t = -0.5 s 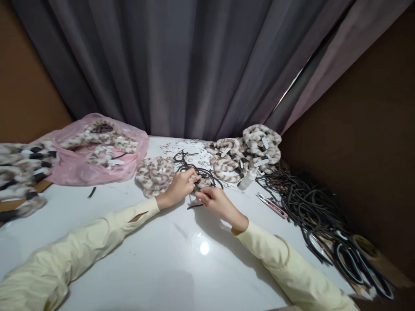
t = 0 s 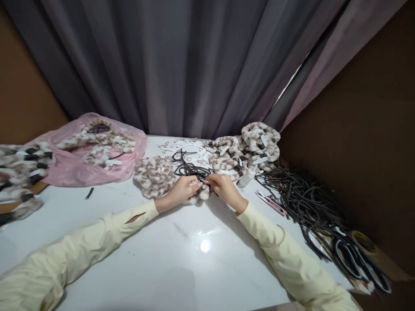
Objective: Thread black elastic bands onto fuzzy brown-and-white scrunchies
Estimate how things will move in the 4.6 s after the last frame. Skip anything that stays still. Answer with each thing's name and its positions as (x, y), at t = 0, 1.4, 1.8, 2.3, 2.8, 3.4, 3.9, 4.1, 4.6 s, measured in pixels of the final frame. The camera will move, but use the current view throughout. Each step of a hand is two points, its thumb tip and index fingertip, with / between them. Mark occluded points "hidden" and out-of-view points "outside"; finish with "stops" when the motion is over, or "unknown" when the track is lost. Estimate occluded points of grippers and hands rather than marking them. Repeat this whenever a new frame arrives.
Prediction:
fuzzy brown-and-white scrunchie: (200, 194) (195, 191) (200, 186) (200, 190) (202, 206) (195, 194) (196, 193) (196, 192) (197, 188)
black elastic band: (202, 182) (199, 184) (198, 187) (202, 183) (209, 188) (200, 183) (203, 184) (203, 184) (200, 188)
left hand: (202, 183)/(196, 189) (203, 182)/(194, 186) (198, 179)/(193, 180) (198, 178)/(196, 181) (206, 187)/(202, 191) (199, 177)/(194, 181) stops
right hand: (208, 180)/(205, 184) (197, 190)/(201, 196) (194, 190)/(198, 202) (211, 190)/(207, 192) (214, 185)/(211, 190) (209, 190)/(204, 189) (200, 189)/(198, 200) (198, 188)/(203, 204) (196, 198)/(202, 210)

